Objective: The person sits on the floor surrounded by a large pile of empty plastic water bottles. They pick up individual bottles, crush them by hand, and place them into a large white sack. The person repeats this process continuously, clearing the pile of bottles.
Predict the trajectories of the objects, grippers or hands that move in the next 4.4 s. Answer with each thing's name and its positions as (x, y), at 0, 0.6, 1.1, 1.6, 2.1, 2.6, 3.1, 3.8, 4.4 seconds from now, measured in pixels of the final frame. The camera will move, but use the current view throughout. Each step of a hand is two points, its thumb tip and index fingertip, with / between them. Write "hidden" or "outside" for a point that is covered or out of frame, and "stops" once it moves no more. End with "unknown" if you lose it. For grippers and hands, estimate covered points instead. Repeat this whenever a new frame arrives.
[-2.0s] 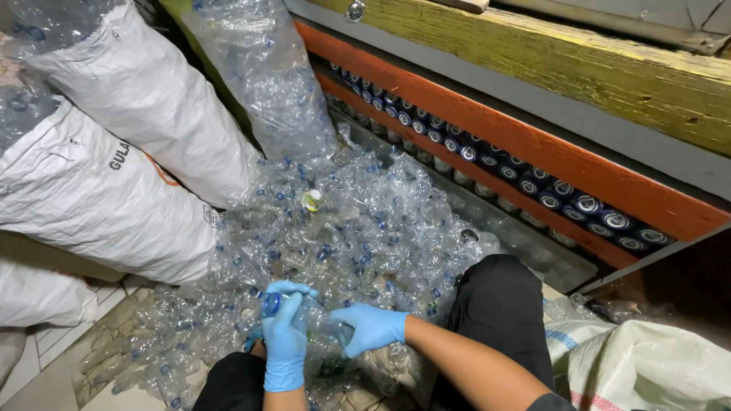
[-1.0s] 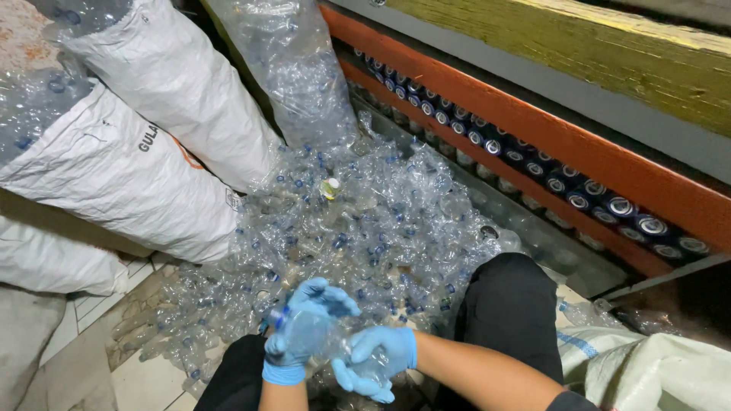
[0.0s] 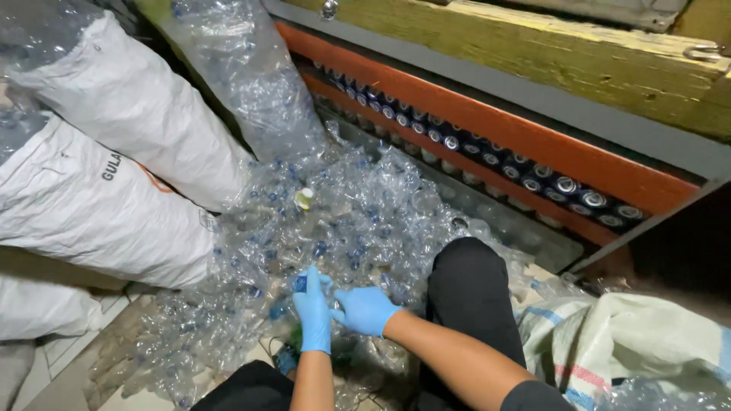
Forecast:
clear plastic bottle with blue neck ring: (328, 299) (481, 278) outside outside outside outside hidden hidden hidden
white woven sack with red and blue stripes: (628, 354) (628, 354) (628, 354) (628, 354) (628, 354) outside outside (580, 344) (580, 344)
left hand: (313, 270)/(326, 280) (348, 283)/(351, 276) (340, 316)/(338, 307) (335, 316)/(336, 310) (392, 291)/(397, 268) (591, 392)/(556, 326) (584, 354)/(604, 339) (509, 378)/(518, 350) (330, 294)/(341, 280)
right hand: (328, 312)/(340, 303) (479, 297)/(487, 287) outside outside outside outside outside outside (655, 359)/(668, 327)

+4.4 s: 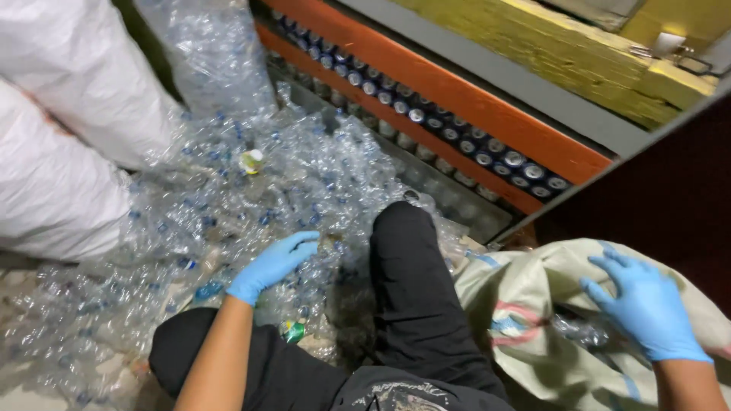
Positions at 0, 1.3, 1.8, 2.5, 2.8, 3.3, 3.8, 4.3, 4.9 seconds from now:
clear plastic bottle with blue neck ring: hidden hidden (315, 211) (298, 265) (301, 270) (298, 273) (303, 276) (307, 265) (542, 213)
left hand: (316, 245)/(320, 235) (246, 244)/(244, 237) (280, 230)/(256, 220) (277, 250)/(292, 250) (289, 255)/(294, 253) (301, 249)/(298, 251) (299, 252)/(303, 254) (288, 249)/(290, 245) (327, 253)/(332, 253)
right hand: (585, 283)/(591, 260) (322, 279)/(319, 268) (321, 193)/(328, 188) (316, 270)/(300, 247) (308, 286)/(307, 260) (290, 283)/(292, 279) (307, 273)/(311, 285) (311, 276)/(311, 259) (543, 236)/(568, 203)

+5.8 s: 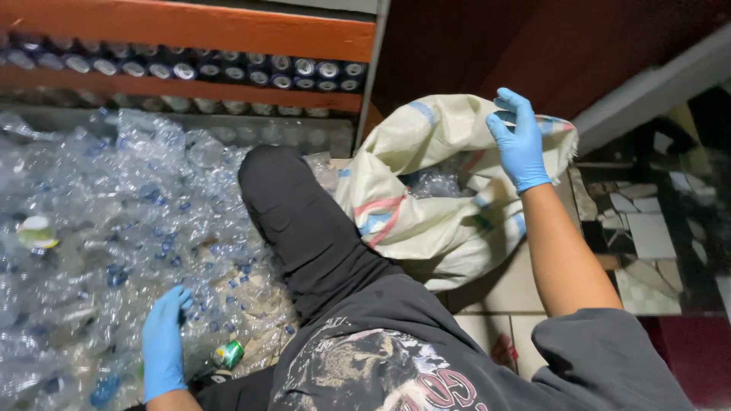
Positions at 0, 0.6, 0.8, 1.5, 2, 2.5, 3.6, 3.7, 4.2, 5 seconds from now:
clear plastic bottle with blue neck ring: hidden hidden hidden hidden (92, 255) (137, 239) (114, 258) (110, 259) (122, 249) (118, 262)
left hand: (177, 292)/(181, 285) (81, 311)/(71, 304) (47, 314)/(43, 309) (55, 303)/(52, 300) (120, 267)/(96, 259) (158, 277)/(134, 268) (169, 268)/(162, 268) (133, 250)/(167, 266) (145, 271)/(121, 272) (153, 254)/(151, 257)
right hand: (491, 118)/(502, 92) (216, 125)/(191, 103) (157, 193)/(143, 181) (172, 292)/(168, 280) (85, 257)/(82, 243) (107, 234)/(114, 216) (80, 263)/(89, 256) (73, 264)/(84, 259) (84, 237)/(102, 228) (69, 256)/(80, 263)

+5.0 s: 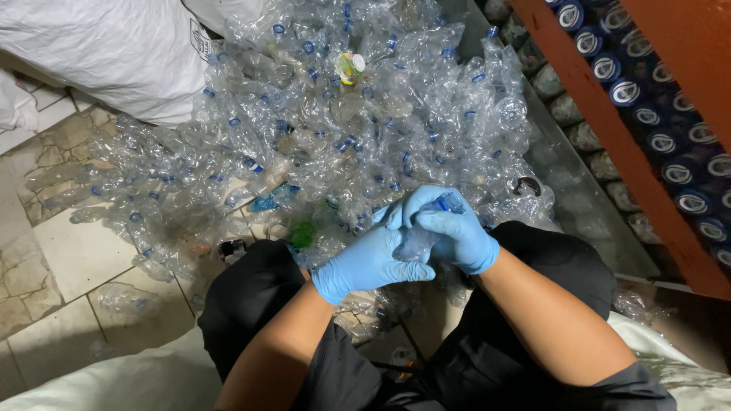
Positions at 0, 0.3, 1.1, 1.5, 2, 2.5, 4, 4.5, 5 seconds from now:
clear plastic bottle with blue neck ring: (418, 237) (415, 215) outside outside hidden hidden hidden hidden hidden
clear plastic bottle with blue neck ring: hidden hidden hidden hidden hidden hidden (418, 220) (427, 277) hidden
left hand: (438, 254)/(426, 240) (435, 250)/(419, 224) (368, 245)/(356, 239) (364, 252)/(359, 241) (370, 265)/(368, 245) (353, 223)/(350, 207) (395, 235)/(396, 222) (431, 293)/(433, 294) unknown
right hand: (415, 215)/(405, 216) (399, 193)/(397, 184) outside outside outside (507, 157)/(506, 151) (413, 224)/(434, 196) (426, 261)/(438, 258) unknown

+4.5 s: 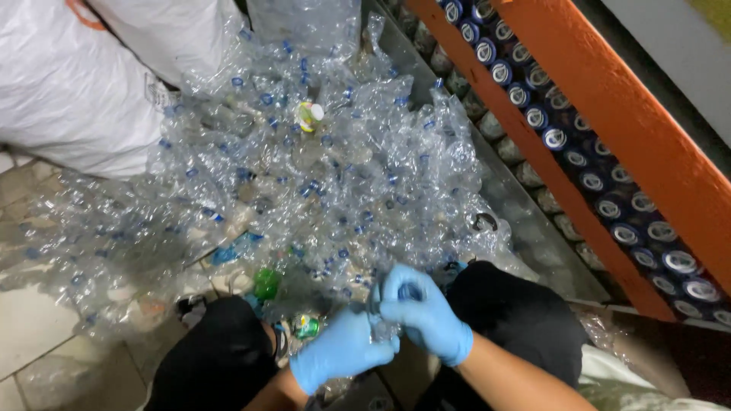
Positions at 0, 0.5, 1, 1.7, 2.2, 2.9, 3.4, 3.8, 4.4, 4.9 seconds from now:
clear plastic bottle with blue neck ring: (388, 320) hidden hidden (391, 297) (393, 325) (394, 280) (571, 293) outside outside hidden

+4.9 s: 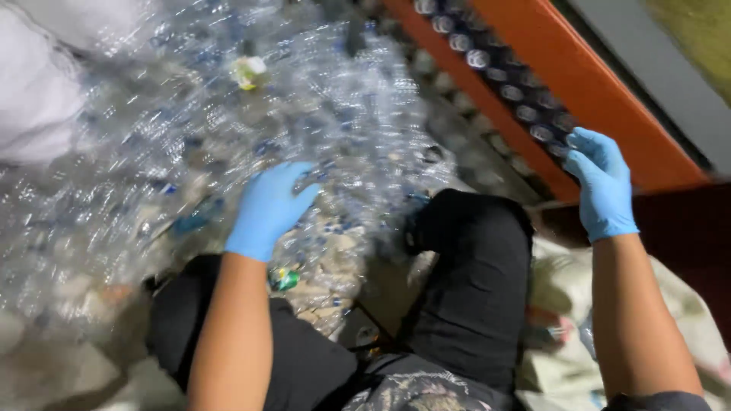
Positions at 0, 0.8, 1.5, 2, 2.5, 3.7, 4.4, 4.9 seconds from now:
clear plastic bottle with blue neck ring: hidden hidden (299, 160) (297, 170) (305, 162) (302, 175) (320, 176) (315, 181)
left hand: (314, 187)/(311, 166) (295, 157)/(293, 147) (294, 115)/(295, 116) (273, 143)/(290, 145) (311, 137)/(319, 134) (286, 135)/(303, 141) (326, 144)/(338, 143) (325, 147)/(332, 158)
right hand: (569, 157)/(576, 134) (350, 179)/(355, 171) (332, 156)/(318, 147) (320, 189)/(304, 146) (322, 177)/(311, 164) (322, 197)/(314, 165) (328, 171)/(317, 202) (326, 177)/(317, 199)

